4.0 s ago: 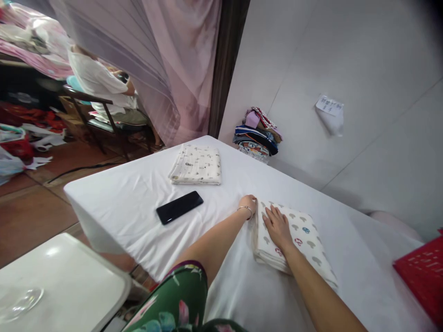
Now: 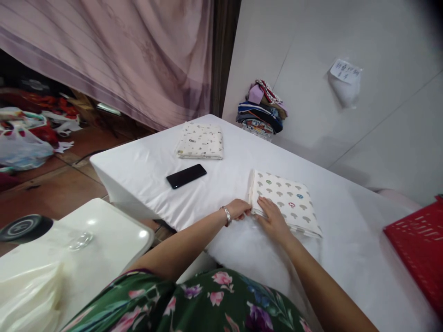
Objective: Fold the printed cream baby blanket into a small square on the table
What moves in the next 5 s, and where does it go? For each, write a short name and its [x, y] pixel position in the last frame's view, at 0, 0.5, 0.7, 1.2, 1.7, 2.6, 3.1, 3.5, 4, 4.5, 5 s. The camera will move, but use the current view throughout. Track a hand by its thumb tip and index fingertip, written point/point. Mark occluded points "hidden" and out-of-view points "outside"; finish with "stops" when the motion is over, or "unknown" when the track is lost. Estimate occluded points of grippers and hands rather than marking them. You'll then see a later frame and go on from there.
left hand: [251, 209]/[250, 212] [250, 209]/[248, 212] [259, 194]/[259, 191] [266, 194]/[263, 187] [268, 187]/[263, 177] [268, 186]/[263, 176] [269, 187]/[264, 176] [270, 187]/[264, 177] [283, 214]/[281, 208] [284, 212]/[279, 216] [285, 216]/[286, 218]
right hand: [257, 215]/[256, 201] [257, 218]/[253, 204] [255, 218]/[252, 203] [317, 205]/[312, 200] [303, 193]/[301, 192] [303, 191]/[302, 192] [307, 205]/[307, 210] [308, 207]/[307, 206] [318, 230]/[313, 224] [319, 227]/[312, 221] [318, 230]/[309, 223]

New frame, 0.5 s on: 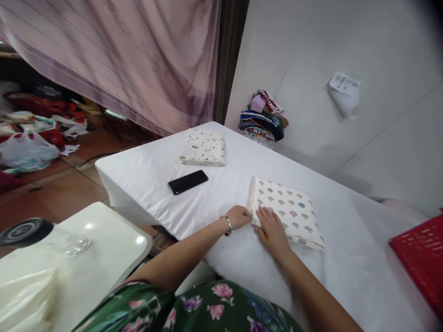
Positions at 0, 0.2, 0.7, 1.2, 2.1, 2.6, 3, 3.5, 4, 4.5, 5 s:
left hand: [251, 218]/[249, 220] [260, 202]/[261, 198] [268, 202]/[265, 195] [270, 195]/[265, 184] [270, 194]/[265, 184] [271, 194]/[266, 184] [271, 195]/[266, 184] [285, 224]/[283, 217] [286, 222]/[281, 225] [287, 225]/[288, 228] [287, 229]/[288, 228]
right hand: [258, 227]/[255, 212] [257, 227]/[254, 211] [320, 214]/[315, 210] [305, 202]/[303, 201] [306, 200]/[304, 201] [309, 215]/[310, 220] [310, 216]/[310, 216] [321, 242]/[316, 235] [323, 238]/[315, 232] [321, 241]/[312, 234] [323, 243]/[314, 239]

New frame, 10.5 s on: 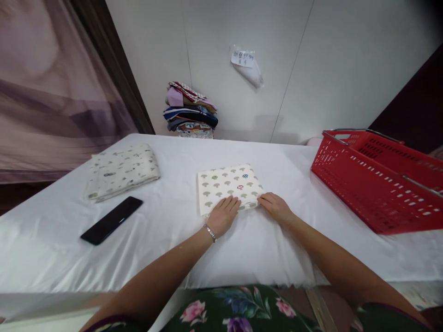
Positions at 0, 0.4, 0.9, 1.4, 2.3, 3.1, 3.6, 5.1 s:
left hand: [236, 211]/[240, 202] [234, 209]/[238, 201] [232, 206]/[238, 200] [230, 210]/[239, 203] [223, 212]/[234, 204] [224, 211]/[232, 203] [224, 210]/[230, 201] [223, 207]/[231, 199]
right hand: [263, 204]/[256, 201] [263, 205]/[256, 201] [265, 202]/[256, 197] [265, 203]/[258, 200] [251, 202]/[247, 188] [229, 182]/[231, 173] [210, 185]/[210, 175] [254, 198]/[250, 188]

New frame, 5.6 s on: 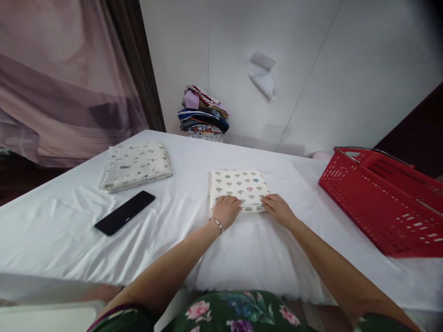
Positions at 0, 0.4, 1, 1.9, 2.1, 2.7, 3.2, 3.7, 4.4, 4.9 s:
left hand: [241, 208]/[241, 205] [243, 205]/[242, 206] [242, 208]/[242, 209] [243, 214]/[242, 211] [244, 215]/[243, 212] [234, 217]/[234, 206] [220, 200]/[210, 195] [221, 203]/[212, 198] [223, 205]/[215, 197] [227, 218]/[228, 217]
right hand: [265, 204]/[259, 202] [264, 204]/[261, 204] [265, 209]/[260, 208] [262, 214]/[257, 209] [263, 215]/[257, 210] [264, 218]/[257, 210] [264, 200]/[271, 191] [263, 198]/[270, 191] [269, 195]/[275, 188] [243, 215]/[237, 211]

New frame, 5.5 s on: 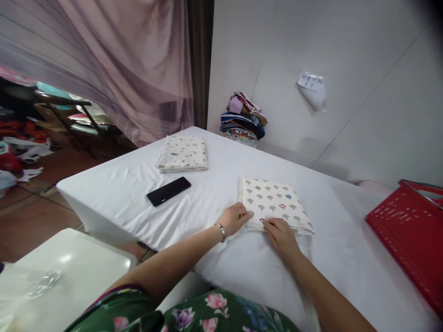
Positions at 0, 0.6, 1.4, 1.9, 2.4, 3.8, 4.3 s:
cream baby blanket with mushroom print: [273, 204] [273, 207] [274, 208] [259, 206] [255, 202] [251, 200] [251, 200]
left hand: [251, 215]/[249, 220] [251, 194]/[240, 191] [252, 194]/[249, 196] [238, 194]/[234, 197] [235, 191]/[224, 181] [277, 226]/[275, 227] [276, 230]/[276, 232]
right hand: [268, 230]/[260, 223] [297, 205]/[302, 204] [293, 208]/[290, 208] [280, 202]/[280, 201] [281, 214]/[279, 208] [280, 220]/[279, 212] [280, 223]/[280, 212]

